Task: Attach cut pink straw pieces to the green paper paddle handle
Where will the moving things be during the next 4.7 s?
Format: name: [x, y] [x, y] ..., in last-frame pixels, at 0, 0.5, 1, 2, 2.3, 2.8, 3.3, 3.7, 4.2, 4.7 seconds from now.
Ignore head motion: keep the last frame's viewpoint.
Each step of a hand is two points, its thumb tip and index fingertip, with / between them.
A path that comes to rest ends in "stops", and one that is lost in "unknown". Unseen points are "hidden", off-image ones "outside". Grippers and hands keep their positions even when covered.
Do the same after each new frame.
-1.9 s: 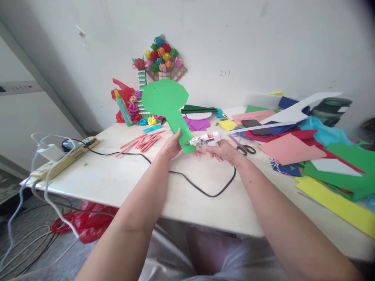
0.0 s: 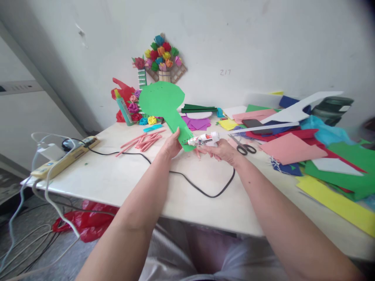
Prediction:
green paper paddle: [165, 108] [165, 108] [166, 108] [167, 108] [165, 107] [166, 107] [165, 108] [165, 116] [179, 122] [179, 123]
white hot glue gun: [207, 140] [207, 139] [207, 139] [208, 139] [207, 139] [207, 139] [207, 140] [222, 127] [222, 117] [216, 125]
left hand: [180, 128]/[186, 129] [180, 128]/[187, 129] [180, 128]/[187, 128] [181, 128]/[187, 128] [180, 128]/[187, 129] [181, 128]/[187, 128] [180, 128]/[187, 129] [177, 130]/[181, 129] [183, 135]/[184, 134] unknown
right hand: [202, 147]/[207, 153] [202, 147]/[208, 152] [201, 146]/[206, 152] [203, 146]/[209, 153] [202, 146]/[209, 152] [202, 147]/[208, 154] [202, 146]/[211, 153] [212, 136]/[217, 142] [209, 128]/[214, 128] [206, 134]/[209, 135]

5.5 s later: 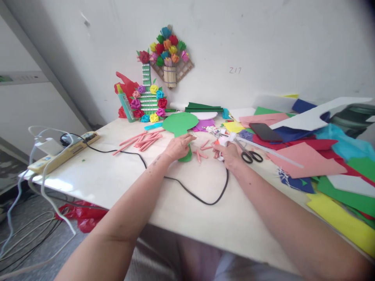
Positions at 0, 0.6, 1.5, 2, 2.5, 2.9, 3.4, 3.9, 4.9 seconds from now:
white hot glue gun: [224, 138] [219, 140] [216, 140] [215, 141] [216, 140] [218, 140] [220, 137] [202, 142] [198, 149]
short pink straw piece: [198, 156] [198, 156] [193, 159] [192, 157] [194, 142] [171, 120] [179, 156] [174, 152] [173, 155]
left hand: [187, 147]/[199, 141] [197, 151]/[201, 145] [193, 160]/[196, 156] [190, 159]/[191, 160] [192, 144]/[192, 141] [170, 126]/[167, 122] [178, 158]/[179, 154] [175, 155]/[174, 153] [173, 157]/[174, 155]
right hand: [211, 144]/[216, 145] [207, 146]/[208, 146] [205, 147]/[205, 146] [205, 148]/[205, 146] [205, 147]/[206, 146] [206, 146]/[207, 145] [209, 143]/[211, 144] [194, 151]/[199, 155] [192, 160]/[199, 161]

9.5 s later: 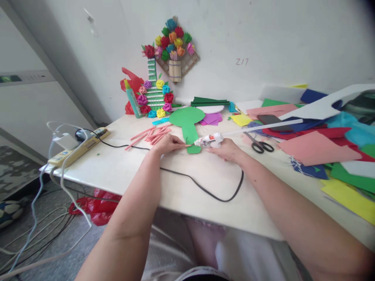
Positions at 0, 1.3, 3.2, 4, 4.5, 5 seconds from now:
green paper paddle: [187, 123] [187, 123] [188, 121] [191, 119] [193, 118] [188, 99]
white hot glue gun: [211, 140] [212, 139] [231, 135] [232, 135] [237, 141] [237, 141]
short pink straw piece: [186, 146] [187, 145] [184, 145] [190, 141] [194, 138] [191, 147]
left hand: [185, 146]/[185, 147] [187, 146]/[185, 145] [187, 131]/[181, 132] unknown
right hand: [207, 150]/[211, 150] [207, 149]/[212, 150] [234, 140]/[234, 137] [225, 134]/[228, 131] [205, 139]/[206, 140] [201, 145]/[201, 146]

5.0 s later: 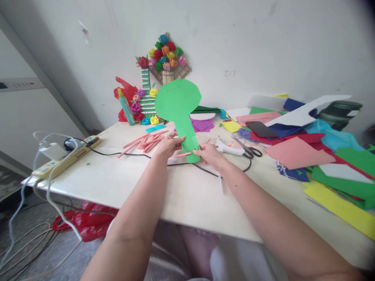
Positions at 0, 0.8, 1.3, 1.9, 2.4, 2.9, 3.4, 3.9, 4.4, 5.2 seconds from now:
green paper paddle: [179, 109] [185, 105] [184, 106] [203, 104] [220, 106] [220, 111] [221, 107] [221, 106] stops
short pink straw piece: [184, 155] [185, 157] [185, 157] [186, 158] [192, 149] stops
left hand: [186, 138]/[184, 134] [190, 139]/[187, 134] [190, 140]/[188, 134] [190, 135]/[191, 138] [189, 140]/[188, 150] [190, 146]/[188, 150] [192, 146]/[191, 149] [192, 146]/[191, 150] [186, 139]/[190, 148] [191, 147]/[189, 152]
right hand: [193, 152]/[193, 153] [192, 156]/[192, 153] [192, 152]/[193, 152] [193, 148]/[193, 145] [201, 141]/[202, 140] stops

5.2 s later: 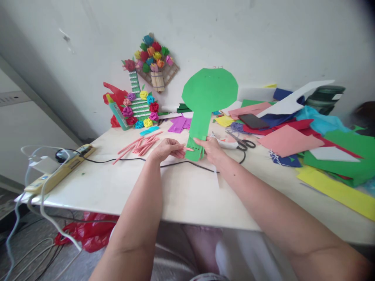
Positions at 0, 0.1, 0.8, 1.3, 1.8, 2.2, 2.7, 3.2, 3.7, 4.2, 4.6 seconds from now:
green paper paddle: [207, 101] [207, 101] [207, 102] [196, 106] [186, 109] [178, 104] [179, 102] [179, 101] [179, 99] [181, 102] [185, 94]
short pink straw piece: [187, 148] [187, 148] [187, 148] [183, 153] [183, 158] [180, 155] [180, 155] [179, 155] [180, 155] [179, 155] [179, 151]
left hand: [185, 146]/[183, 150] [185, 146]/[183, 150] [185, 146]/[186, 151] [183, 146]/[185, 143] [186, 146]/[188, 144] [183, 143]/[186, 140] [184, 142]/[187, 139] [185, 142]/[186, 140] [185, 142]/[186, 140] [186, 142]/[187, 141] [181, 138]/[182, 146]
right hand: [193, 139]/[195, 137] [193, 139]/[195, 138] [192, 139]/[194, 138] [189, 143]/[189, 141] [187, 148]/[186, 146] [185, 152]/[184, 143] [186, 155]/[187, 146] [186, 155]/[186, 146] [187, 155]/[185, 146] [184, 155]/[183, 144] [185, 151]/[187, 141]

